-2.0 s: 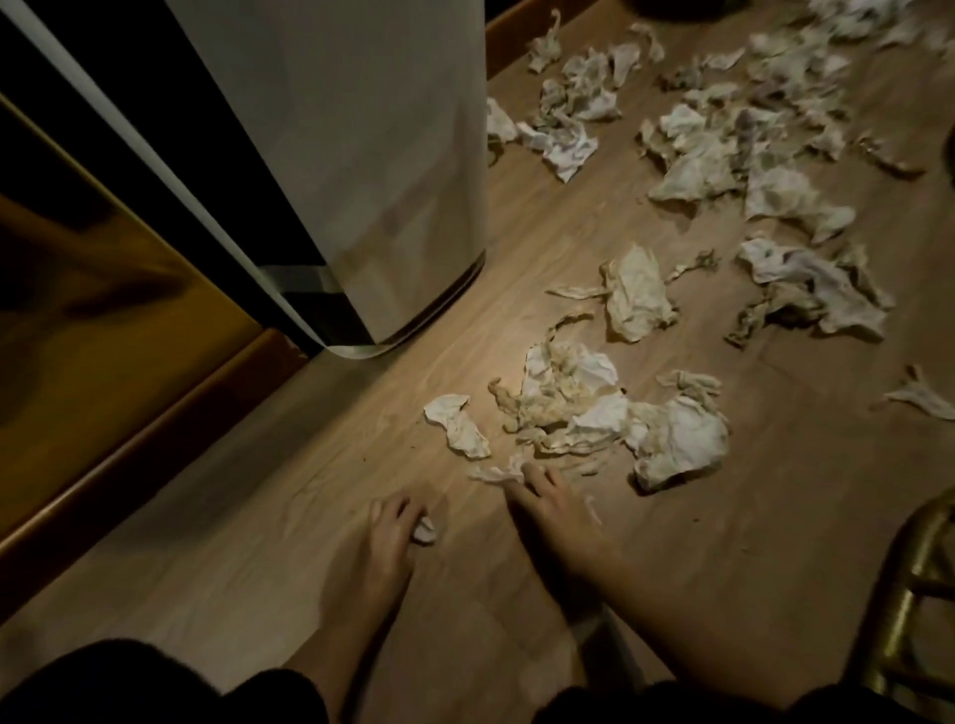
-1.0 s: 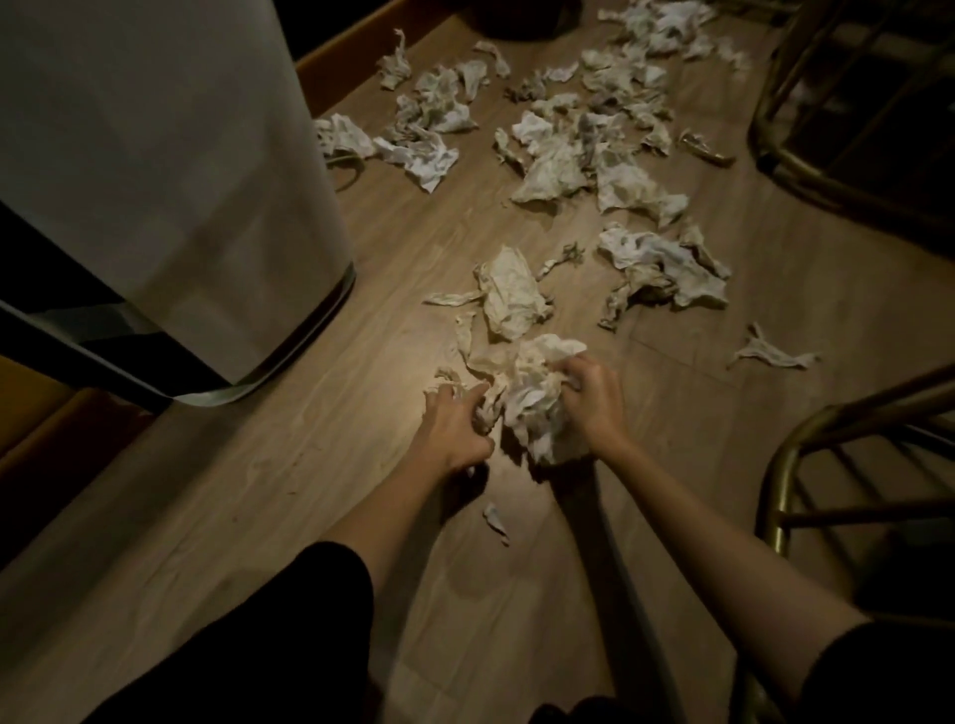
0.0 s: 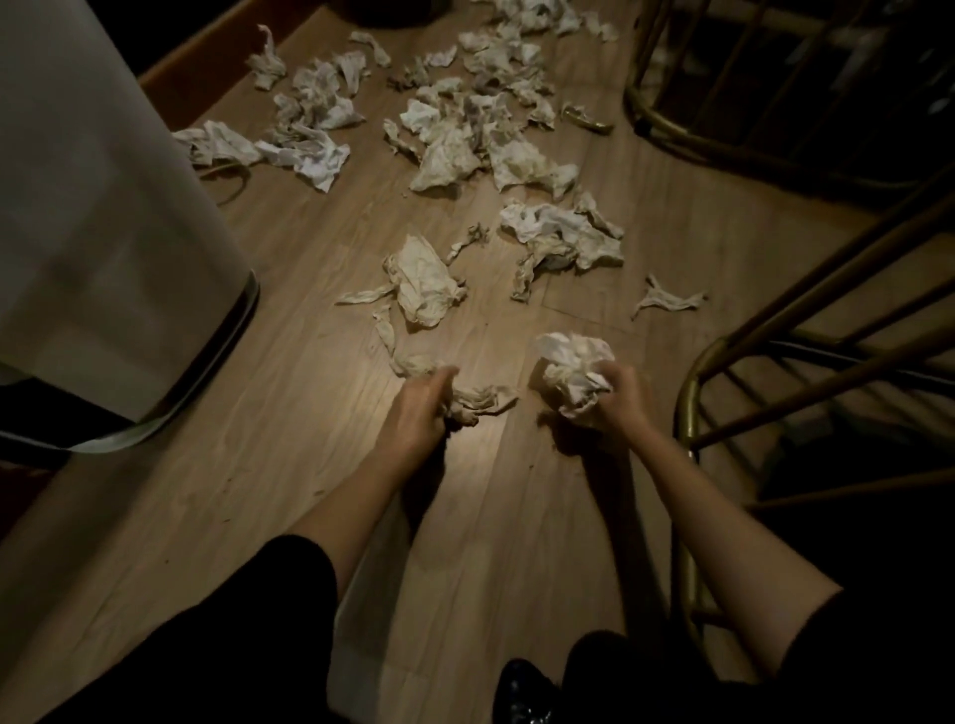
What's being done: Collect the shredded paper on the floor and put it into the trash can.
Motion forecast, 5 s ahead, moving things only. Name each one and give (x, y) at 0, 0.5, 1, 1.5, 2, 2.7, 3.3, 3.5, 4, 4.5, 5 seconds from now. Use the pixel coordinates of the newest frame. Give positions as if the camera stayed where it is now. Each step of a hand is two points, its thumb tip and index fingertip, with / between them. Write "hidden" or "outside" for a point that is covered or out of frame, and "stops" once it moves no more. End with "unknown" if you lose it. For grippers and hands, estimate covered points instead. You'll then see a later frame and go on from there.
large bunch of crumpled tissues: (567, 376) (528, 391) (403, 284) (492, 245) (603, 252) (626, 282) (548, 157) (509, 158) (488, 198) (465, 221) (465, 93)
left hand: (436, 410)/(455, 376) (441, 413)/(454, 415) (332, 262)/(356, 266) (416, 238)/(426, 237) (558, 256)/(557, 260) (585, 245)/(627, 213) (511, 129)/(513, 113) (467, 151)/(465, 132) (432, 183)/(446, 179) (423, 183)/(437, 173) (431, 60)/(436, 51)
right hand: (597, 391)/(588, 375) (552, 404)/(543, 397) (426, 291)/(417, 273) (541, 262)/(533, 231) (689, 270)/(675, 262) (643, 303)/(662, 278) (598, 159)/(597, 138) (562, 157)/(557, 134) (530, 190)/(525, 168) (493, 234)/(483, 213) (513, 96)/(497, 74)

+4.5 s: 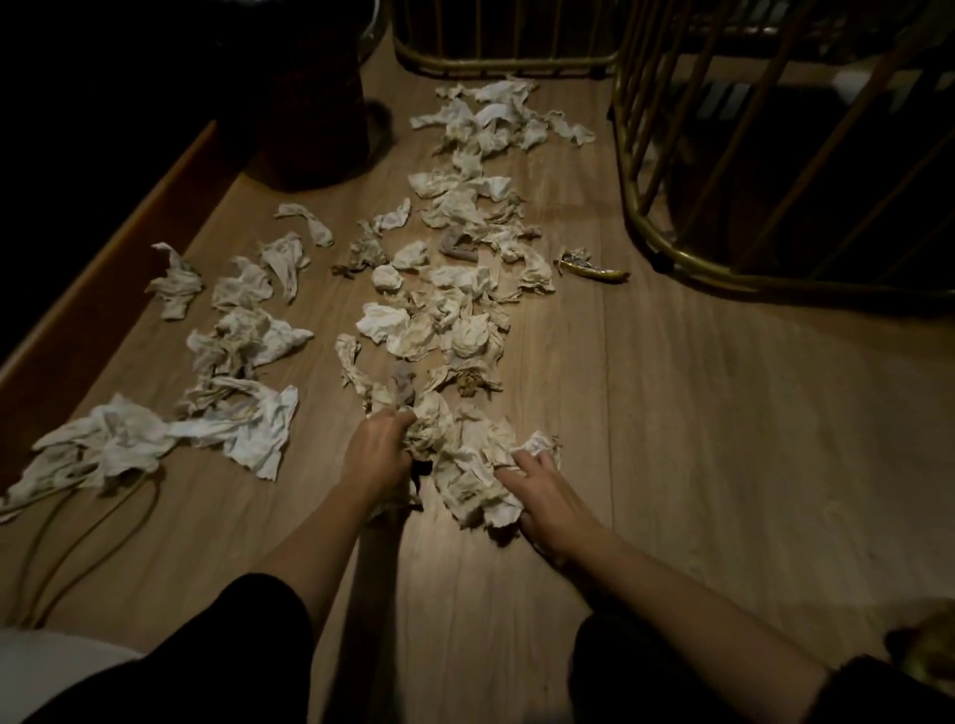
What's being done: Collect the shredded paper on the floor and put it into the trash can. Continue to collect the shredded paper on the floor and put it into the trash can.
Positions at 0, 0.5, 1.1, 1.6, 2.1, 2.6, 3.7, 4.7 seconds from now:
large bunch of crumpled tissues: (466, 460) (433, 273) (298, 40) outside hidden hidden hidden hidden
bunch of torn tissues: (440, 321) (440, 321) (440, 321) (440, 321) (440, 321) (440, 321) (430, 349) (496, 269)
left hand: (401, 448)/(416, 421) (378, 275)/(383, 256) (246, 49)/(244, 28) outside outside (389, 268)/(395, 224) (409, 349)/(426, 317) (499, 250)/(517, 228)
right hand: (515, 503)/(494, 476) (496, 288)/(469, 266) (353, 67)/(333, 36) outside outside (424, 247)/(434, 231) (446, 364)/(439, 318) (501, 287)/(501, 265)

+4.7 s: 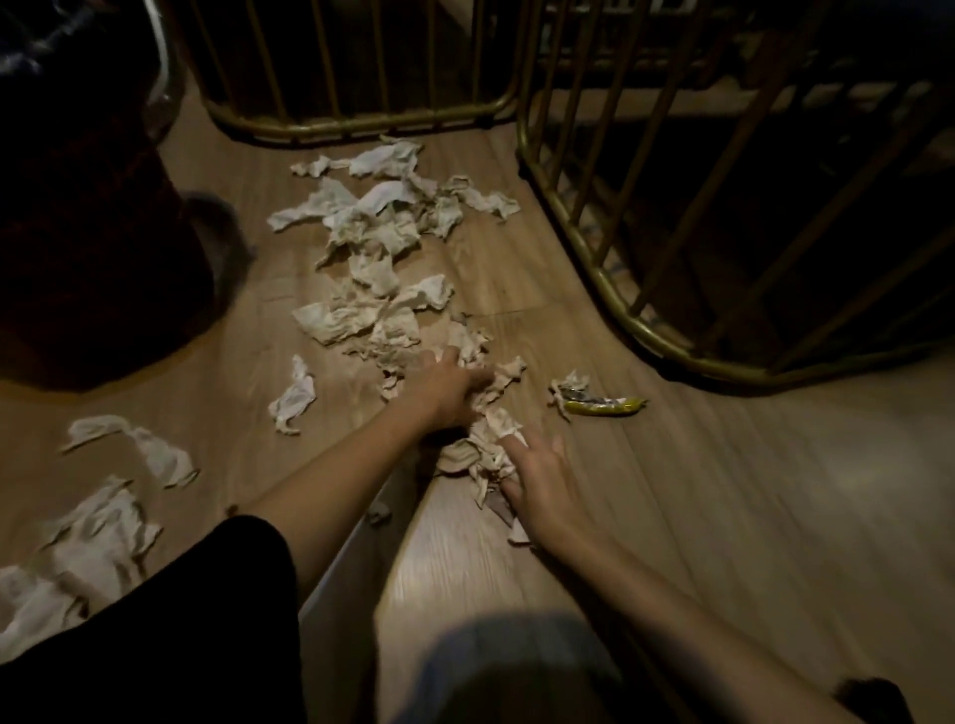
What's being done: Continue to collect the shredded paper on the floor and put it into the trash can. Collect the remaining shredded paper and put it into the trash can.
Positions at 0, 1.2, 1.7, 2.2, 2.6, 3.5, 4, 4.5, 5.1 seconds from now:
bunch of torn tissues: (480, 433) outside outside hidden hidden hidden hidden hidden hidden
gold foil wrapper: (600, 403) hidden outside (65, 88) (65, 88) (270, 292) outside hidden hidden
small wad of tissues: (373, 313) (373, 313) (373, 313) (373, 313) (362, 319) (357, 332) outside hidden hidden
bunch of white and beige tissues: (82, 560) (82, 560) (82, 560) (82, 560) (82, 560) (82, 560) (82, 560) (82, 560) (77, 635)
left hand: (479, 408)/(491, 367) outside outside (287, 349)/(289, 303) (324, 382)/(326, 381) (290, 334)/(292, 337) outside outside (164, 529)/(192, 517)
right hand: (505, 473)/(495, 437) (88, 53)/(59, 17) outside (347, 288)/(340, 261) (374, 336)/(361, 327) (394, 336)/(382, 338) outside (45, 156)/(19, 133) (375, 547)/(356, 542)

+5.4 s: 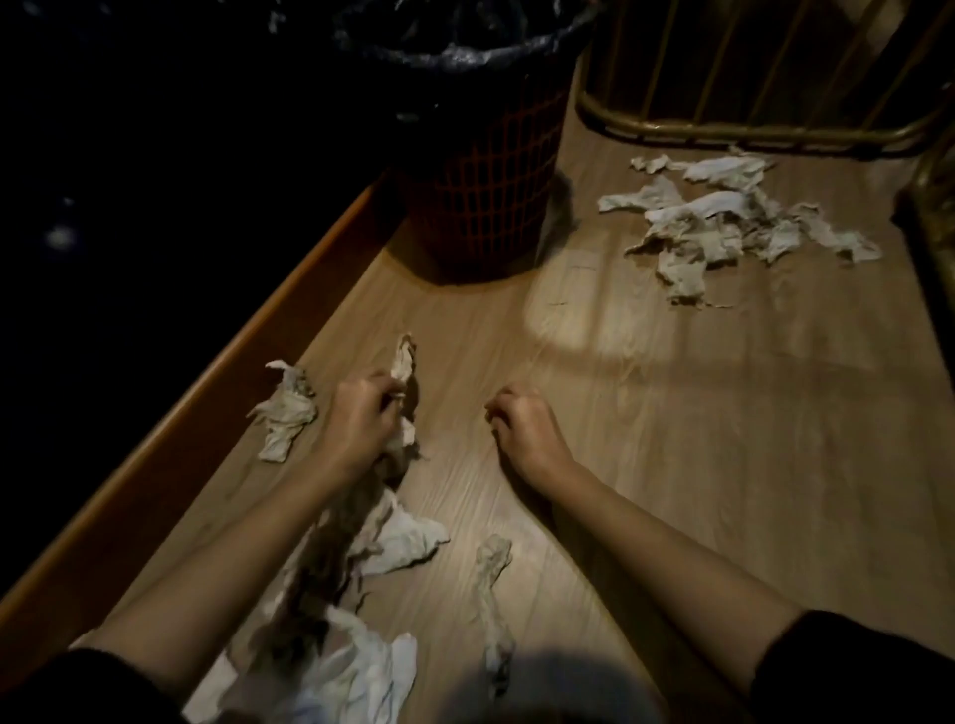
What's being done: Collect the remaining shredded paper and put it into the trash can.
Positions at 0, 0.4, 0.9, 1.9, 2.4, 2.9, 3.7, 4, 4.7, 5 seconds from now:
bunch of white and beige tissues: (380, 500) (362, 574) (336, 630) (244, 593) (300, 587) (341, 398) (461, 68) (444, 73) hidden hidden
left hand: (393, 396)/(403, 386) (334, 530)/(355, 515) (330, 637)/(333, 598) (189, 644)/(152, 591) (186, 642)/(211, 584) (271, 404)/(291, 383) (435, 34)/(432, 3) outside (441, 124)/(436, 31) (442, 158)/(452, 39)
right hand: (502, 420)/(492, 422) (454, 524)/(447, 518) (422, 482)/(416, 485) (312, 461)/(300, 460) (340, 601)/(332, 579) (352, 387)/(352, 387) (485, 35)/(486, 35) (466, 1)/(462, 2) (486, 54)/(468, 47) (485, 49)/(475, 25)

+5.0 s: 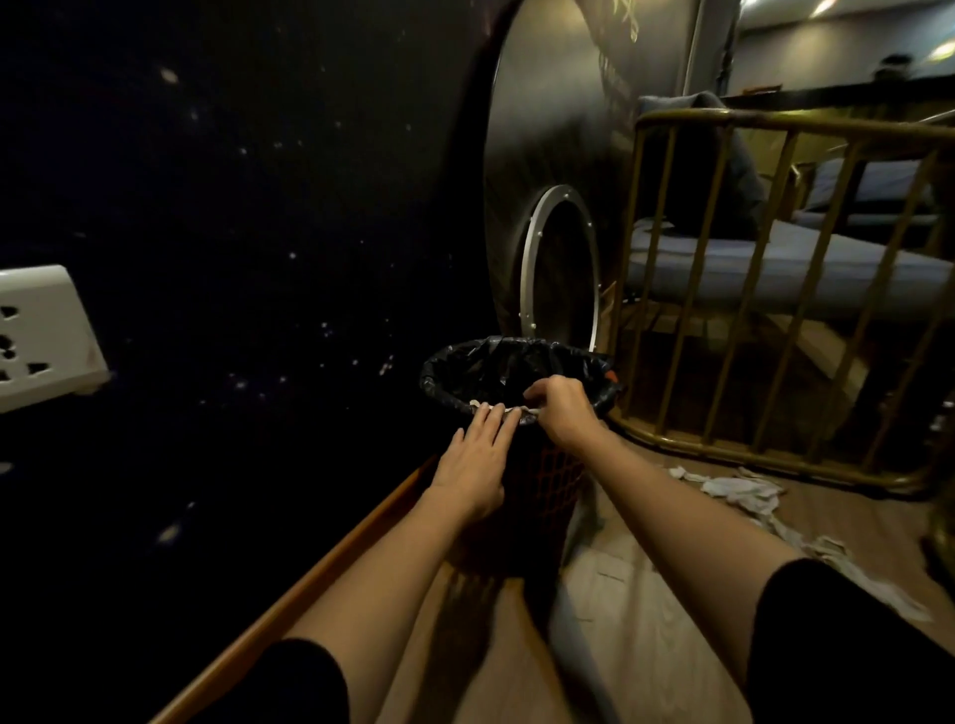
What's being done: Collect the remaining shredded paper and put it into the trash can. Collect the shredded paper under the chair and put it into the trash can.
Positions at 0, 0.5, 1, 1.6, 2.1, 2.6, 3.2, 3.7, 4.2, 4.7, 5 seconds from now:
tiny tissue scrap: hidden outside outside (488, 639) (702, 450) hidden hidden hidden hidden hidden hidden
bunch of crumpled tissues: (821, 555) (821, 555) (821, 555) (821, 555) (821, 555) (821, 555) (778, 528) (763, 564) (779, 525) (763, 534) (739, 543)
left hand: (493, 482)/(513, 404) outside outside (454, 626)/(462, 618) (660, 447)/(663, 444) (612, 361)/(612, 357) (754, 527)/(769, 493) (728, 560)/(729, 568) (742, 488)/(756, 459) (723, 507)/(731, 506) (675, 513)/(674, 506)
right hand: (536, 412)/(530, 394) outside outside (548, 700)/(539, 621) (773, 534)/(772, 529) (708, 477)/(706, 468) (821, 549)/(805, 525) (801, 579)/(767, 528) (830, 543)/(817, 537) (771, 565)/(791, 532) (807, 573)/(791, 573)

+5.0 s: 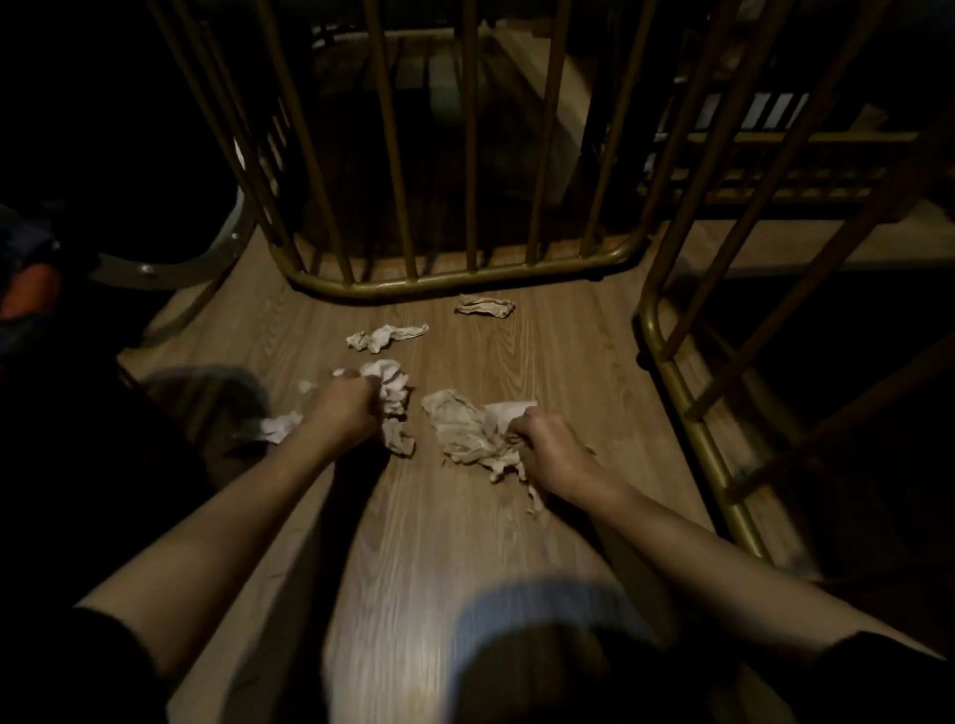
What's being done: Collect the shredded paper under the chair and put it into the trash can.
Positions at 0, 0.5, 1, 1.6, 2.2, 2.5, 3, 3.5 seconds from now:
bunch of crumpled tissues: (455, 422) (444, 503) (322, 306) outside outside outside outside outside
twisted white tissue scrap: (385, 336) (385, 336) hidden hidden (396, 337) (401, 342) (383, 320) outside
brownish tissue scrap: (485, 307) (485, 307) (485, 307) (485, 307) (485, 307) (466, 308) (397, 273) outside
left hand: (374, 412)/(374, 398) (366, 477)/(378, 471) (230, 283)/(249, 249) outside (383, 329)/(381, 304) (391, 352)/(407, 323) (366, 299)/(366, 305) outside
right hand: (526, 437)/(512, 440) (523, 547)/(497, 541) (360, 316)/(345, 307) outside (448, 286)/(437, 282) (486, 324)/(472, 310) (417, 287)/(407, 286) outside

